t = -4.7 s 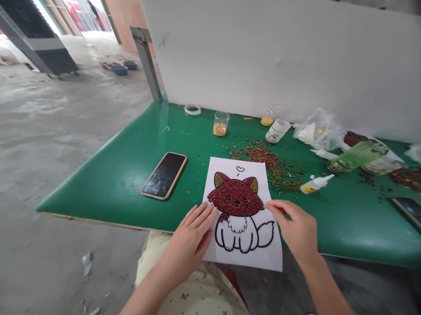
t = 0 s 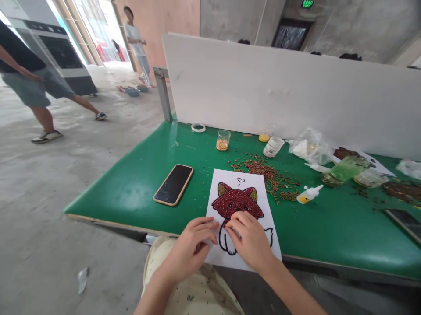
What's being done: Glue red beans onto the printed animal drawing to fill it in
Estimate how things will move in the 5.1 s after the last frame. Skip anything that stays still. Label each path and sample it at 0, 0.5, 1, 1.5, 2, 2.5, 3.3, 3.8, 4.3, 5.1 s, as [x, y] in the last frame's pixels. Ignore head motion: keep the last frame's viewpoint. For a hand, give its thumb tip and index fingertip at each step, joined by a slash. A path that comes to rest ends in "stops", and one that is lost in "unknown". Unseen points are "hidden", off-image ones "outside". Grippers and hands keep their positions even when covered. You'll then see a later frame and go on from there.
right hand: [229, 226]/[228, 231] [235, 222]/[233, 224] [232, 223]/[229, 226] [232, 226]/[228, 228] [240, 219]/[235, 219] [250, 221]/[248, 222] [241, 239]/[235, 228] [236, 235]/[231, 229] [231, 225]/[229, 228] [234, 223]/[232, 226]

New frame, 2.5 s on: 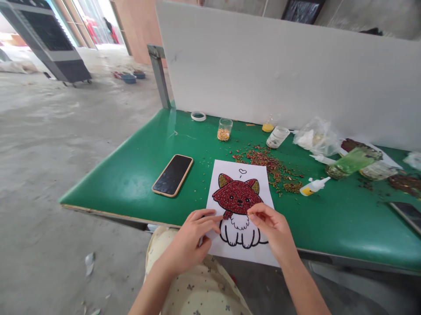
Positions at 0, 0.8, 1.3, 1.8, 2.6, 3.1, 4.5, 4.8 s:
right hand: [251, 213]/[250, 214] [242, 230]/[236, 219] [237, 226]/[231, 220] [232, 217]/[229, 219] [235, 215]/[233, 218] [231, 218]/[229, 221] [235, 232]/[228, 219] [233, 231]/[225, 218]

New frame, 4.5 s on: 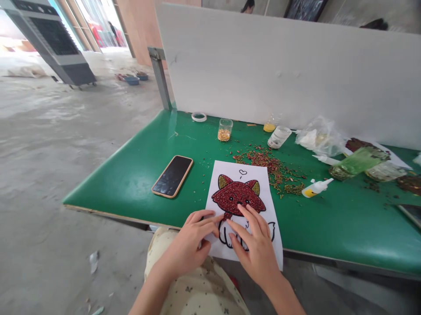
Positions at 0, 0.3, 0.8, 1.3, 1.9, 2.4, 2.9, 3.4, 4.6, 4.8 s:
left hand: [200, 244]/[217, 242] [199, 244]/[217, 242] [199, 243]/[217, 242] [200, 243]/[218, 242] [200, 244]/[218, 242] [208, 217]/[206, 225] [218, 160]/[222, 162] [217, 160]/[219, 160] [217, 162]/[221, 161] [218, 163]/[221, 162]
right hand: [234, 234]/[226, 221] [232, 233]/[224, 220] [232, 233]/[225, 219] [245, 231]/[237, 223] [232, 235]/[225, 220] [268, 196]/[270, 200] [260, 153]/[260, 150] [264, 151]/[262, 152] [272, 153]/[266, 148] [267, 153]/[260, 148]

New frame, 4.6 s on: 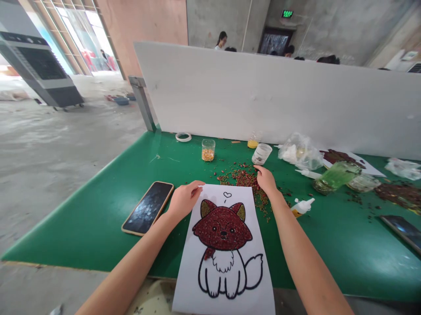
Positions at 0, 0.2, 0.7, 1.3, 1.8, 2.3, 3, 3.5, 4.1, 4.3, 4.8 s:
small red bean: hidden hidden [249, 168] [250, 159] [214, 255] [214, 256] [213, 258] hidden hidden hidden hidden
right hand: [258, 171]/[252, 166] [253, 171]/[246, 167] [249, 169]/[248, 171] [251, 161]/[249, 163] [221, 253]/[215, 258] [221, 255]/[214, 259] [218, 256]/[214, 260] [254, 179]/[252, 179] [251, 162]/[248, 162] [241, 163]/[239, 163] [200, 177]/[192, 171]

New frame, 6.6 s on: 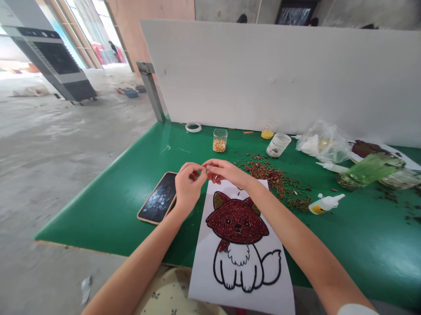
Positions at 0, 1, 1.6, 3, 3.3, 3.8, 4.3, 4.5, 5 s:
small red bean: hidden hidden [270, 162] [223, 250] stops
left hand: [204, 171]/[205, 172] [197, 175]/[199, 183] [215, 175]/[216, 178] stops
right hand: [206, 168]/[202, 170] [273, 153]/[271, 154] [270, 162]/[270, 163] [227, 251]/[226, 262] [228, 250]/[227, 262] [229, 249]/[227, 260] [231, 249]/[226, 257] [228, 250]/[225, 260] [227, 251]/[225, 258]

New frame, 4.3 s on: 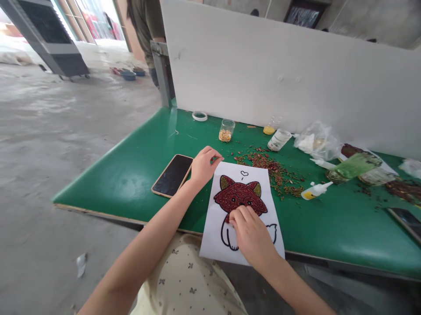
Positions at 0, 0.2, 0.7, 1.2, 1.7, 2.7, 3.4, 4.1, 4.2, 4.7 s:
right hand: [235, 219]/[231, 225] [233, 220]/[230, 227] [232, 220]/[230, 225] [240, 216]/[238, 221] [237, 220]/[235, 225] [273, 159]/[266, 151] [270, 167]/[265, 164] [280, 155]/[275, 155] [282, 154]/[277, 154] [275, 165]/[274, 160]

